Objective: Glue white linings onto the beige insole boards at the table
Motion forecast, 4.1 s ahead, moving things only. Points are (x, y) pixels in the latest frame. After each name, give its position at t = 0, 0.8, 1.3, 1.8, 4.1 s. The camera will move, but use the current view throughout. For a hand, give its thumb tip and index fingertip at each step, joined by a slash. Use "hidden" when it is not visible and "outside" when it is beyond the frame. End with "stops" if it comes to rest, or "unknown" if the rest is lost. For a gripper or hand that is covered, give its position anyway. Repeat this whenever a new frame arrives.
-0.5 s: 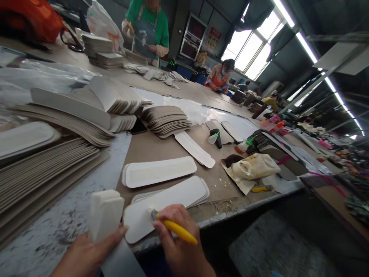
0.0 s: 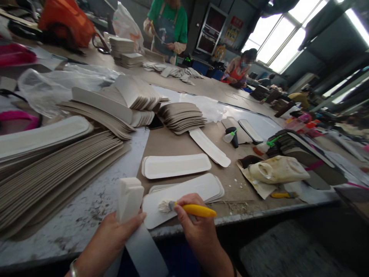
yellow-handled glue brush: (187, 209) (166, 209) (167, 223) (175, 189) (213, 189)
bundle of white lining strips: (129, 209) (106, 224) (122, 234) (149, 253) (155, 244)
white lining strip: hidden (138, 251) (167, 259) (177, 208) (179, 199)
left hand: (149, 211)/(145, 216) (138, 215)/(138, 216) (150, 226)/(146, 233) (133, 241)/(144, 226) (138, 244)/(146, 227)
right hand: (185, 203)/(184, 205) (155, 223)/(154, 227) (156, 239)/(168, 239) (171, 196)/(177, 202) (216, 190)/(214, 187)

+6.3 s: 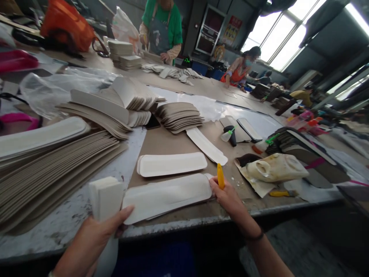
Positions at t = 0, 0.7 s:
yellow-handled glue brush: (221, 182) (222, 192)

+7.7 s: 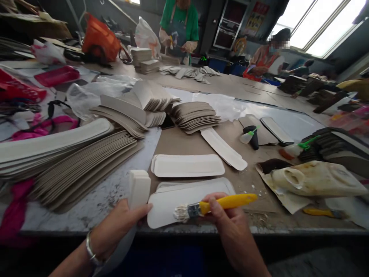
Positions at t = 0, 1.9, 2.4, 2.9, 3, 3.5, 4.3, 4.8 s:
yellow-handled glue brush: (214, 205) (192, 226) (202, 218) (240, 194) (238, 199) (204, 212) (183, 225) (186, 202)
bundle of white lining strips: (137, 200) hidden (138, 203) (139, 201) (139, 201) (126, 202) (138, 233) (132, 204)
white lining strip: hidden hidden hidden hidden hidden hidden (158, 244) (194, 230)
right hand: (212, 198)/(207, 202) (187, 221)/(180, 216) (190, 211)/(187, 211) (235, 190)/(231, 189) (231, 194)/(225, 192) (190, 207)/(184, 214) (169, 218)/(172, 222) (180, 208)/(186, 216)

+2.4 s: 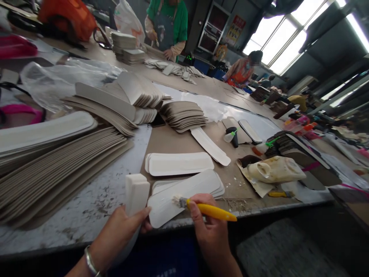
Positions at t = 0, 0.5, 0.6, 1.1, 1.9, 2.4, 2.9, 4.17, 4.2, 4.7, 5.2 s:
yellow-handled glue brush: (203, 209) (230, 185) (228, 189) (206, 203) (187, 217) (185, 197) (162, 190) (210, 189) (210, 189) stops
bundle of white lining strips: (136, 203) (136, 202) (137, 202) (126, 204) (143, 232) (129, 205) (130, 199) (138, 199) (138, 199) (140, 197) hidden
white-faced insole board: (184, 198) (181, 198) (181, 198) (184, 194) (184, 194) (184, 194) (184, 194) (182, 205) (182, 205) (180, 205) (176, 205)
white lining strip: hidden hidden hidden hidden (165, 231) (195, 219) (186, 206) (178, 204) stops
left hand: (154, 206)/(148, 225) (153, 205)/(147, 227) (155, 205)/(147, 228) (149, 203)/(146, 222) (165, 235)/(163, 237) (152, 206)/(147, 208) (149, 202)/(144, 216) (158, 202)/(145, 219) (157, 202)/(145, 219) (160, 199)/(147, 216) unknown
right hand: (192, 204)/(188, 204) (225, 182)/(222, 182) (222, 186)/(218, 184) (194, 200)/(187, 208) (175, 213)/(175, 216) (181, 203)/(187, 209) (161, 198)/(168, 199) (213, 193)/(213, 196) stops

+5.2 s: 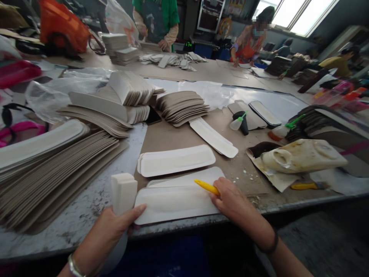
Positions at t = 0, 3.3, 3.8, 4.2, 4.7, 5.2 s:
yellow-handled glue brush: (210, 188) (297, 151) (293, 157) (332, 160) (194, 193) (178, 192)
white-faced insole board: (178, 204) (171, 161) stops
white lining strip: (178, 203) (171, 160) stops
right hand: (214, 193)/(214, 196) (287, 152)/(287, 151) (288, 158)/(286, 159) (319, 155)/(314, 162) (189, 188)/(186, 189) (172, 186)/(171, 188)

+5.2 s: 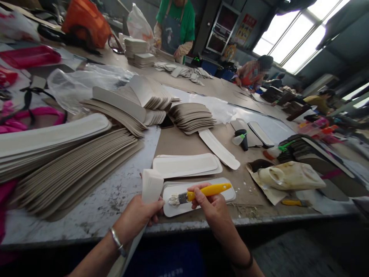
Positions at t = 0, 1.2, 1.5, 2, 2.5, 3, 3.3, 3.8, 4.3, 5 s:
yellow-handled glue brush: (199, 194) (220, 206) (211, 203) (198, 207) (220, 208) (194, 198) (182, 190) (177, 192) (225, 187) (217, 184)
bundle of white lining strips: (150, 195) (152, 205) (153, 208) (159, 220) (152, 226) (150, 207) (151, 204) (153, 198) stops
white lining strip: hidden hidden hidden (174, 221) (188, 235) (210, 220) (204, 209) (201, 208) (195, 199) (192, 199)
right hand: (196, 188)/(191, 191) (217, 203)/(211, 202) (202, 196)/(195, 204) (180, 206)/(183, 210) (207, 198)/(203, 204) (189, 207)/(198, 211) (180, 199)/(186, 202) (179, 199)/(182, 199) (225, 190)/(225, 190) (219, 187)/(222, 188)

